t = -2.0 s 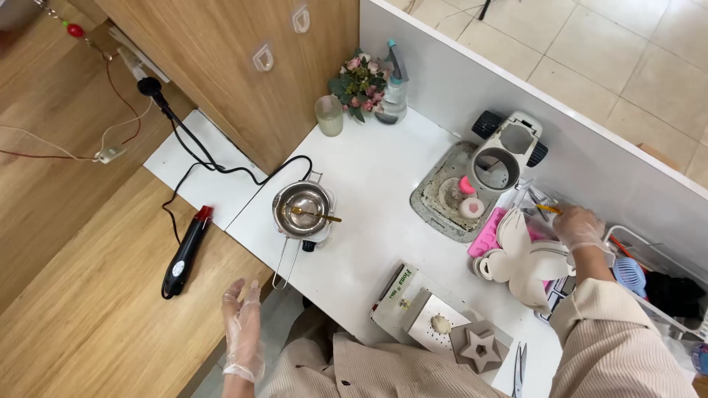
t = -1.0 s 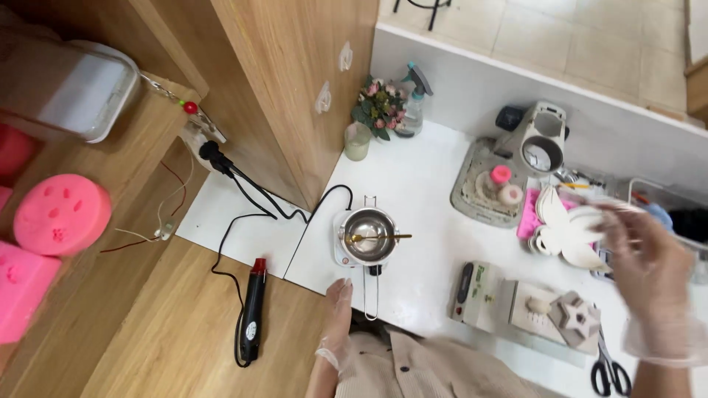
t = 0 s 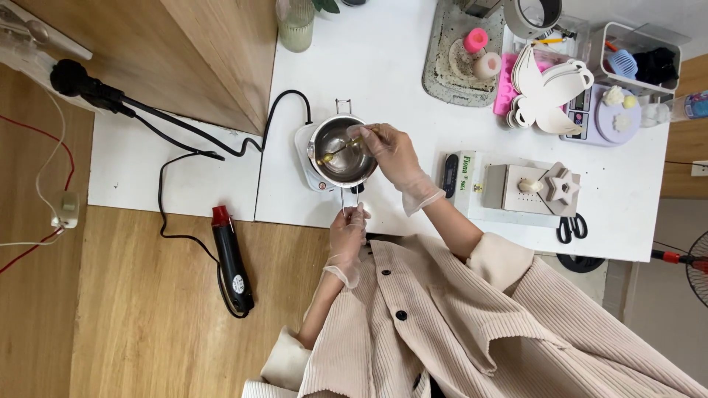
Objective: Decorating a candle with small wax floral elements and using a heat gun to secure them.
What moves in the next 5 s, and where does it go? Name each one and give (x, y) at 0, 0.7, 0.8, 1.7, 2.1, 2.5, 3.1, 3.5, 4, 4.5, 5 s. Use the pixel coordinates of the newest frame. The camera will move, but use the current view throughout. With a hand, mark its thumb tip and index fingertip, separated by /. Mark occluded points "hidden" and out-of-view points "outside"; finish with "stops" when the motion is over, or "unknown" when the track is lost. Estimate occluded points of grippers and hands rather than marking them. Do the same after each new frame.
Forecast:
steel melting pot with wire handle: (343, 151) (344, 148) (343, 148) (339, 146) (339, 147) (338, 148) (363, 152) (418, 167) (559, 182) (589, 184) (573, 179)
long gold spoon: (345, 146) (380, 142) (386, 150) (375, 180) (364, 142) (369, 145) (395, 150) (439, 185) (599, 185) (604, 184) (591, 181)
left hand: (360, 205)/(366, 215) (354, 206)/(358, 218) (354, 205)/(359, 218) (356, 204)/(362, 217) (350, 207)/(353, 218) (347, 207)/(349, 219) (352, 210)/(347, 226) (383, 225)/(372, 240) (495, 234)/(474, 246) (535, 239)/(519, 253) (531, 234)/(511, 251)
right hand: (365, 130)/(361, 130) (393, 130)/(388, 136) (395, 140)/(391, 144) (381, 190)/(382, 188) (374, 142)/(370, 144) (376, 138)/(372, 146) (402, 148)/(393, 155) (456, 190)/(444, 186) (638, 193)/(602, 192) (632, 177)/(600, 181) (620, 167)/(589, 176)

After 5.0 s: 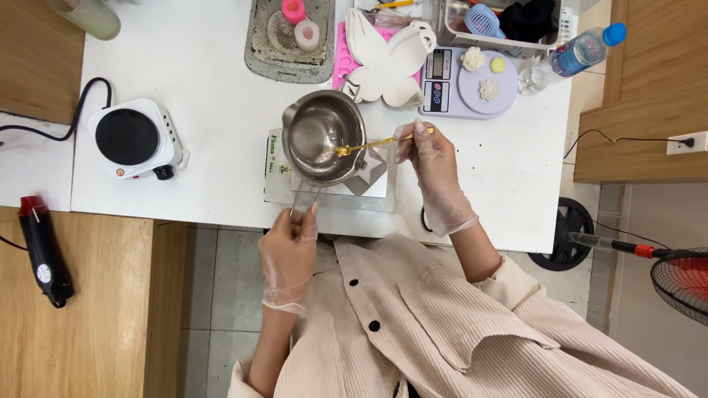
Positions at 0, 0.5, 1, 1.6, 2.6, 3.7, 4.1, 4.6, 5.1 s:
steel melting pot with wire handle: (324, 137) (242, 135) (145, 144) (130, 139) stops
long gold spoon: (385, 142) (393, 133) (433, 142) (434, 150) (425, 149) (419, 145) (416, 146) (418, 136) (155, 145)
white wax flower: (333, 160) (333, 160) (333, 160) (333, 160) (338, 162) (341, 155) (348, 152) (309, 163) (146, 230)
left hand: (316, 208)/(307, 230) (252, 207)/(257, 223) (172, 190)/(180, 208) (159, 189)/(152, 202) (343, 171)/(335, 153) (346, 165)/(338, 144) (352, 162)/(346, 139) (316, 174)/(305, 150) (158, 234)/(130, 220)
right hand: (421, 121)/(400, 137) (433, 119)/(412, 132) (472, 130)/(455, 140) (473, 141)/(452, 151) (461, 139)/(443, 152) (443, 143)/(427, 151) (440, 144)/(425, 153) (456, 128)/(435, 138) (151, 145)/(160, 144)

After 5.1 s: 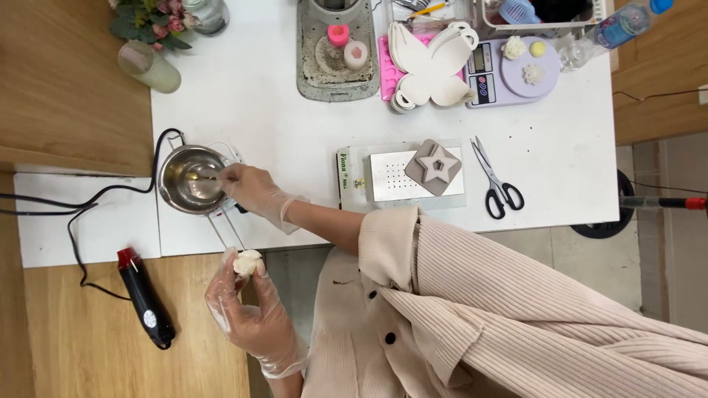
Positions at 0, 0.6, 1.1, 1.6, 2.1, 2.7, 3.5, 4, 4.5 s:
white wax flower: (247, 263) (428, 190) (441, 160) (437, 156) (429, 152) stops
left hand: (259, 266)/(234, 256) (425, 207)/(415, 174) (435, 191)/(419, 155) (433, 187)/(419, 160) stops
right hand: (218, 179)/(223, 177) (422, 199)/(427, 177) (439, 172)/(444, 147) (437, 168)/(441, 145) (431, 162)/(434, 141) (426, 155)/(431, 136) (428, 158)/(433, 136) (428, 159)/(433, 134) (429, 164)/(433, 132)

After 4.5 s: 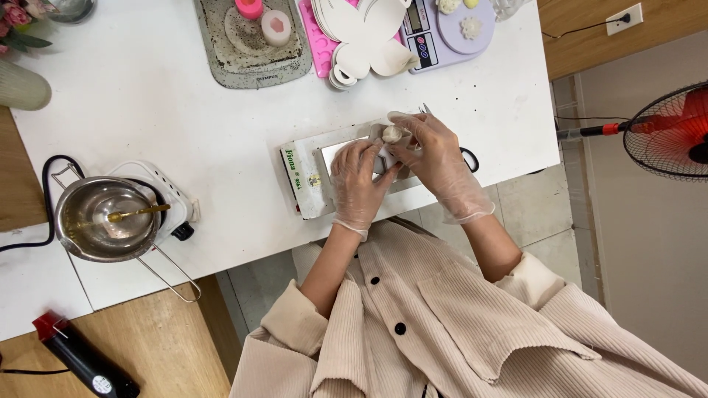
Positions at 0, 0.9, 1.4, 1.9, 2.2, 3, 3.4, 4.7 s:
white wax flower: (392, 134) (399, 139) (405, 147) stops
pale star-shaped candle: (386, 156) (386, 156) (392, 162) (394, 165) (400, 167) (406, 173) stops
left hand: (396, 170)/(379, 144) (404, 176)/(374, 145) (411, 184)/(381, 150) (419, 182)/(380, 157) (412, 184)/(383, 156) (417, 180)/(387, 154) stops
right hand: (394, 150)/(392, 115) (419, 166)/(420, 124) (408, 169)/(411, 129) (411, 169)/(409, 132) (413, 171)/(414, 134) (403, 167)/(410, 133) (403, 169)/(409, 136) (402, 160)/(408, 138)

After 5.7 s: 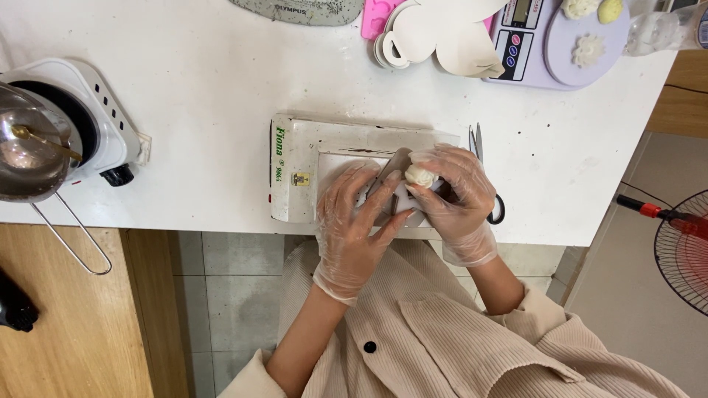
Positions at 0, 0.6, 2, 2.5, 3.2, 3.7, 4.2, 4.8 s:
left hand: (410, 214)/(395, 175) (411, 215)/(396, 175) (406, 218)/(393, 176) (395, 207)/(386, 172) (400, 211)/(389, 176) (399, 211)/(383, 173) (397, 208)/(378, 171) (395, 206)/(380, 169)
right hand: (405, 184)/(424, 161) (405, 186)/(424, 162) (424, 200)/(444, 156) (416, 230)/(443, 173) (412, 213)/(445, 157) (412, 223)/(436, 164) (413, 218)/(438, 181) (412, 218)/(439, 182)

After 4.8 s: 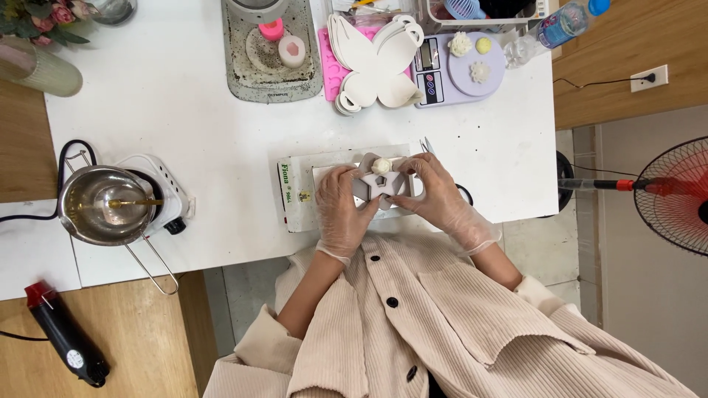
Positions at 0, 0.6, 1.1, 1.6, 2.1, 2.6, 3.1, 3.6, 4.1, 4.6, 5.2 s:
white wax flower: (382, 166) (381, 164) (382, 163) (382, 163) (383, 165) (385, 164) (386, 164) (389, 164) (410, 146) (425, 117) (444, 124)
pale star-shaped candle: (381, 182) (381, 181) (381, 180) (381, 180) (382, 182) (382, 180) (384, 180) (387, 180) (403, 165) (413, 134) (422, 135)
left hand: (379, 200)/(358, 172) (379, 201)/(360, 171) (380, 199)/(363, 171) (379, 200)/(360, 173) (380, 200)/(365, 166) (381, 199)/(366, 168) (380, 198)/(367, 168) (384, 197)/(369, 169) (400, 181)/(386, 152) (416, 155)/(395, 114) (418, 152)/(412, 126)
right hand: (392, 202)/(400, 169) (392, 199)/(397, 166) (392, 201)/(399, 169) (392, 200)/(397, 165) (395, 200)/(398, 169) (395, 199)/(398, 170) (394, 199)/(398, 168) (396, 197)/(401, 168) (410, 184)/(420, 145) (417, 156)/(433, 117) (419, 144)/(442, 109)

